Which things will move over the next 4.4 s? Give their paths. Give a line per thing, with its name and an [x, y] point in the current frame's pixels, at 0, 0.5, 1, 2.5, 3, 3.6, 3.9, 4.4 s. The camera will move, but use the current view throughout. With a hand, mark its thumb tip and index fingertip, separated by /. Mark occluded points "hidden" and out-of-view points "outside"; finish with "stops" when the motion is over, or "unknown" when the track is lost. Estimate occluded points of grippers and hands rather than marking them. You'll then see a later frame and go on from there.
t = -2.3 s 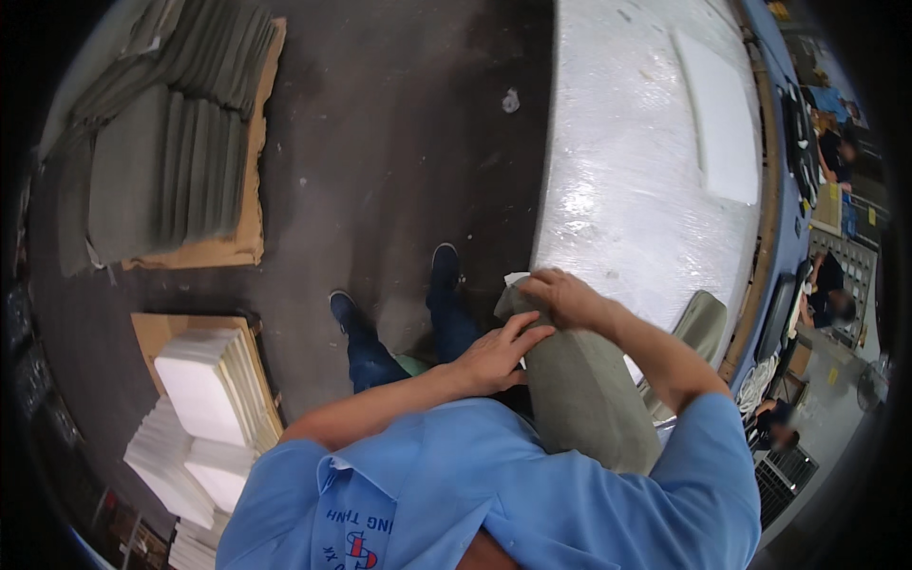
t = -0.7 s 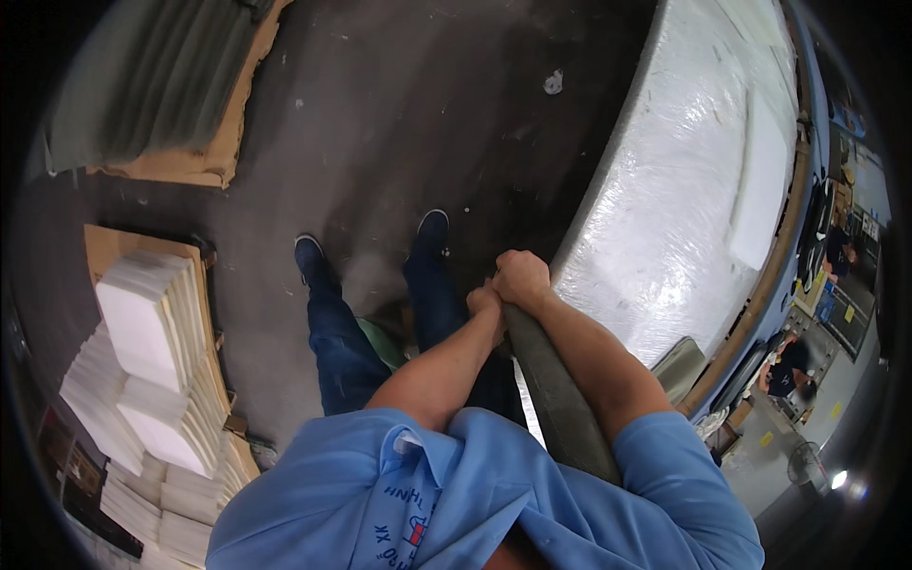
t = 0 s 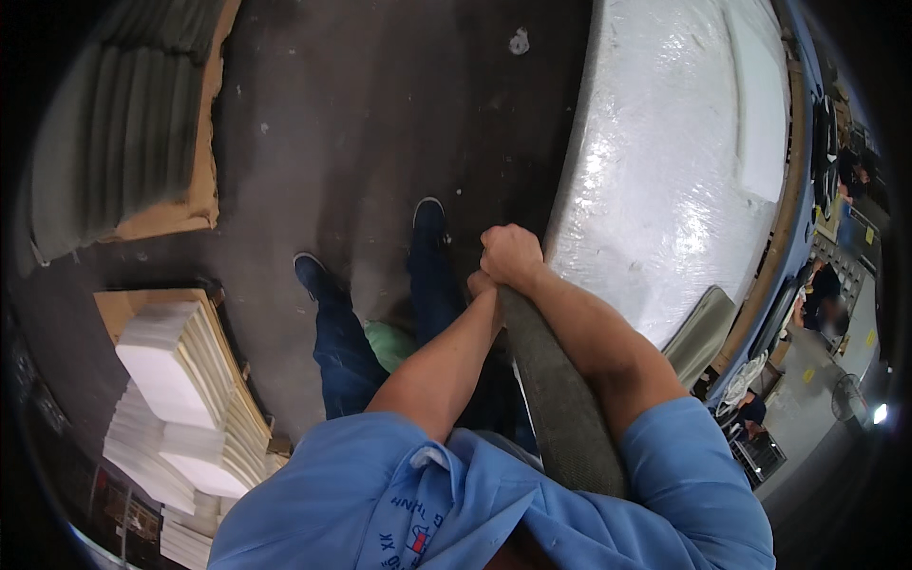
olive-green fabric-covered cushion: [556, 392] [553, 388] [546, 389] [514, 390] [515, 394] [506, 401] [502, 403] [476, 401]
left hand: [487, 253]/[494, 263] [487, 271]/[507, 276] [529, 261]/[523, 247] [489, 277]/[486, 268] [490, 275]/[488, 268] [502, 275]/[501, 267] [499, 283]/[493, 283] [486, 268]/[468, 258]
right hand: [489, 257]/[491, 256] [484, 236]/[496, 247] [561, 289]/[580, 262] [493, 294]/[506, 288] [501, 289]/[505, 292] [512, 286]/[514, 288] stops

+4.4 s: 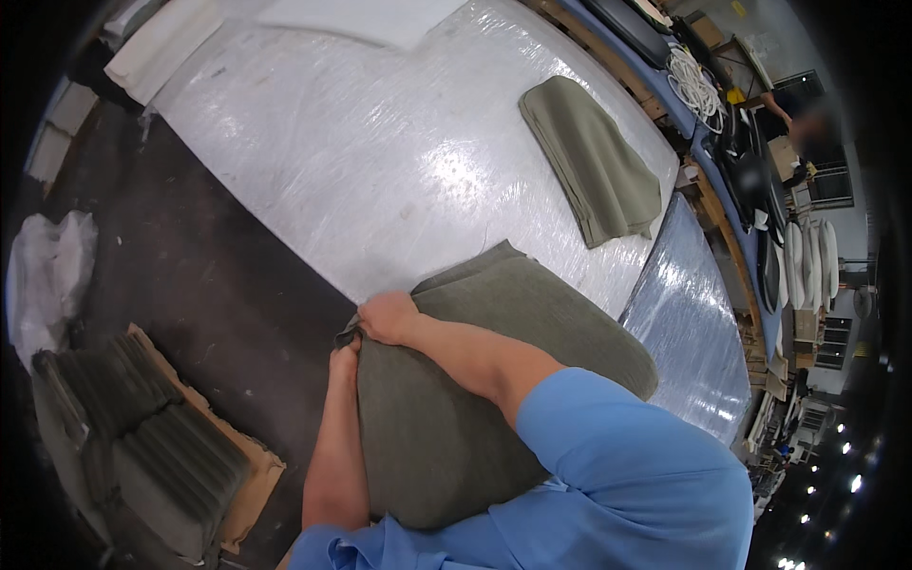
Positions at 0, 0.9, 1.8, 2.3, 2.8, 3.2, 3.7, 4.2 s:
olive-green fabric-covered cushion: [467, 405] [463, 386] [481, 335] [471, 305] [450, 266] [424, 288] [382, 284] [317, 244]
left hand: [360, 332]/[358, 336] [354, 334]/[353, 337] [255, 333]/[304, 314] [287, 276]/[337, 278] [312, 111]/[352, 139] [270, 150]/[317, 157] [251, 212]/[284, 192] [279, 206]/[312, 204]
right hand: [363, 327]/[374, 322] [404, 293]/[406, 274] [622, 272]/[580, 284] [597, 258]/[564, 261] [594, 342]/[563, 320] [603, 364]/[561, 344] [479, 292]/[470, 286] [271, 163]/[266, 196]

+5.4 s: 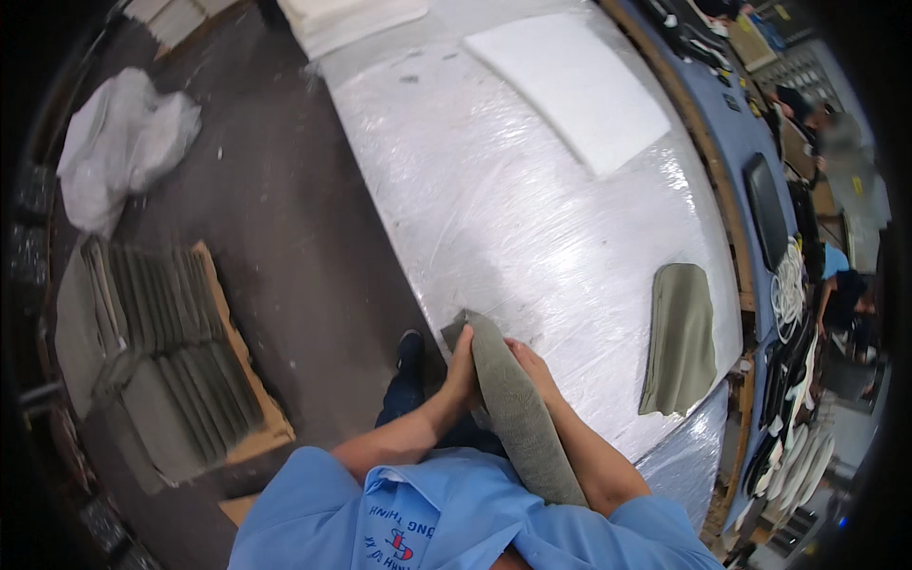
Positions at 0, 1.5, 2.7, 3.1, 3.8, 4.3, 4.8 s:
olive-green fabric-covered cushion: [522, 413] [601, 366] [599, 382] [598, 371] [600, 370] [594, 374] [601, 367]
left hand: [465, 323]/[490, 330] [658, 355]/[673, 298] [698, 310]/[672, 260] [667, 271]/[671, 270] [677, 279]/[668, 280] [695, 266]/[681, 284] [696, 236]/[685, 260]
right hand: [516, 337]/[502, 334] [721, 255]/[683, 234] [741, 310]/[709, 312] [727, 307]/[705, 315] [719, 298]/[701, 294] [706, 285]/[675, 281] [714, 268]/[680, 277]

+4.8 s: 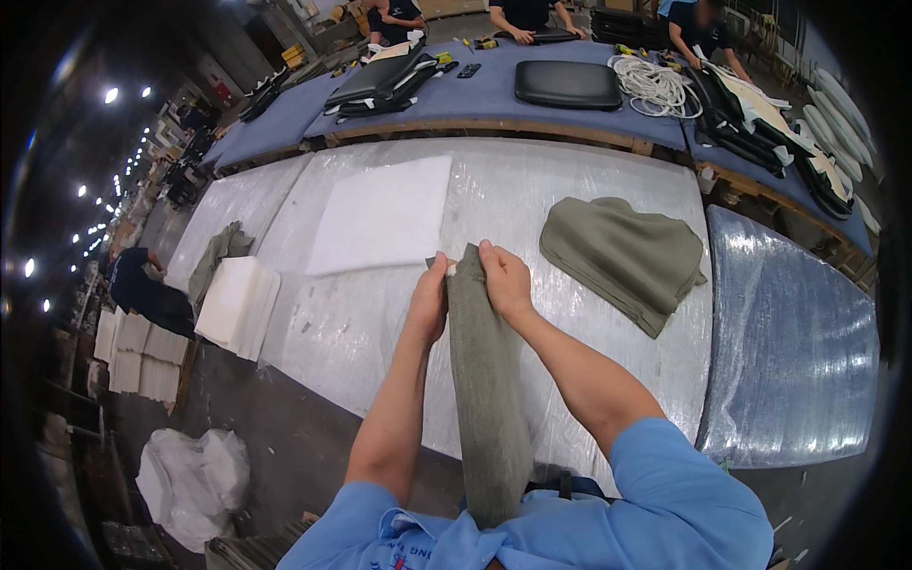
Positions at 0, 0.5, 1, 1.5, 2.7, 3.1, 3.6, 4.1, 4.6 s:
olive-green fabric-covered cushion: [489, 382] [500, 384] [507, 380] [507, 379] [503, 376] [506, 369] [498, 366] [505, 364] [506, 358]
left hand: [438, 253]/[464, 264] [475, 249]/[491, 274] [487, 247]/[495, 274] [458, 252]/[499, 267] [452, 242]/[463, 256] [452, 232]/[460, 252] [449, 227]/[459, 250] [470, 261]/[470, 259] [465, 239]/[483, 249]
right hand: [480, 241]/[488, 269] [487, 231]/[498, 249] [489, 226]/[504, 248] [475, 233]/[500, 253] [480, 251]/[471, 255] [483, 253]/[481, 269] [480, 260]/[471, 260] [497, 223]/[495, 242] [484, 208]/[495, 232]

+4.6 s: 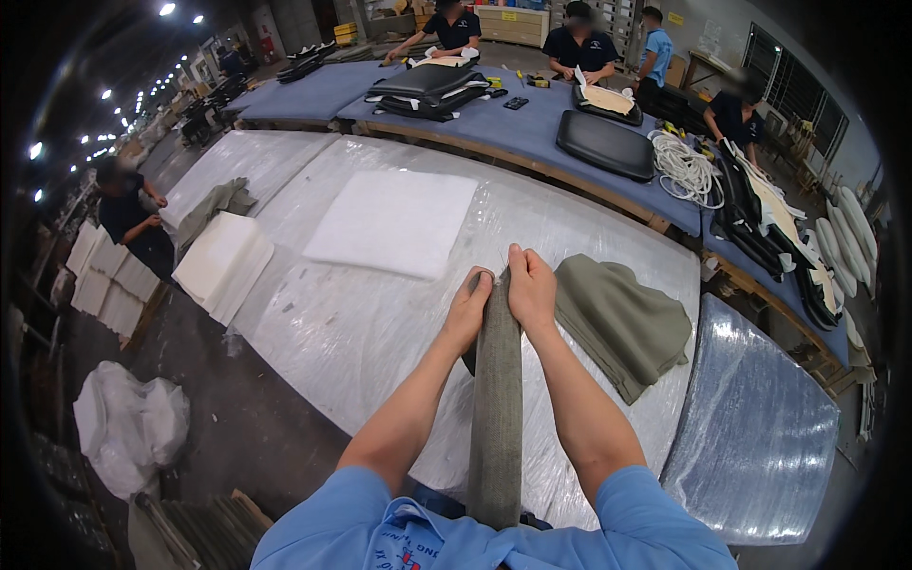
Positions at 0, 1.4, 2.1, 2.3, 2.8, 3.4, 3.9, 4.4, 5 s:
olive-green fabric-covered cushion: [496, 396] [498, 393] [499, 395] [500, 392] [503, 395] [503, 405] [500, 393] [442, 410] [440, 412]
left hand: [486, 272]/[498, 285] [508, 239]/[497, 221] [509, 223]/[503, 215] [477, 238]/[484, 225] [492, 276]/[496, 252] [492, 314]/[488, 289] [491, 416]/[470, 365] [434, 426]/[404, 373] [377, 395]/[362, 370]
right hand: [513, 246]/[515, 272] [526, 263]/[515, 233] [534, 238]/[519, 215] [544, 243]/[529, 219] [543, 288]/[528, 250] [529, 345]/[524, 303] [513, 405]/[517, 356] [460, 360]/[466, 335] [530, 427]/[528, 434]

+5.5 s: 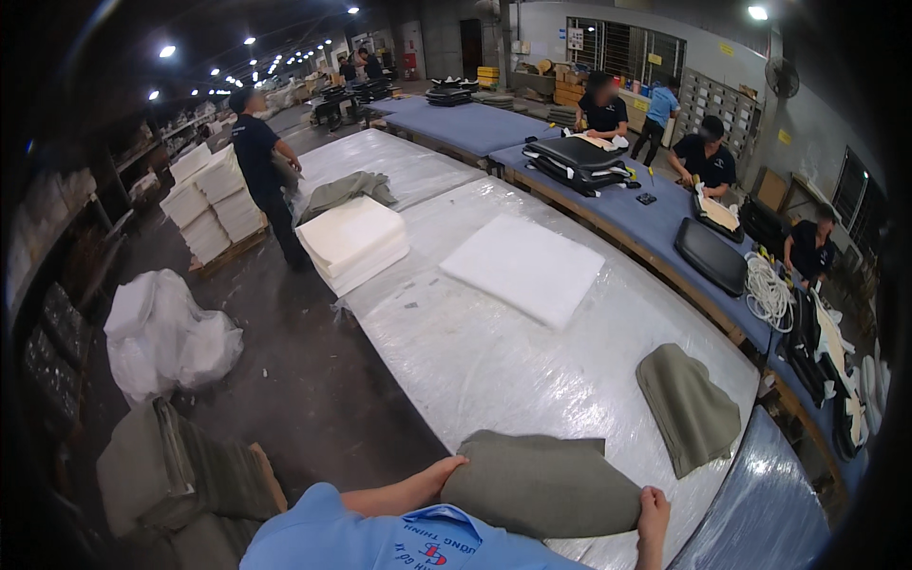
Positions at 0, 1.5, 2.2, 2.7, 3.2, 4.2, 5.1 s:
olive-green fabric-covered cushion: [542, 487] [552, 500] [553, 498] [546, 493] [532, 492] [522, 499] [504, 513]
left hand: [471, 453]/[480, 465] [498, 462]/[492, 466] [492, 457]/[485, 457] [496, 449]/[493, 442] [507, 423]/[505, 423] [500, 441]/[497, 443] [500, 445]/[494, 447]
right hand: [647, 487]/[647, 489] [661, 488]/[653, 489] [664, 465]/[659, 468] [660, 477]/[659, 479] [530, 435]/[540, 417] [538, 430]/[542, 438] [564, 440]/[568, 447]

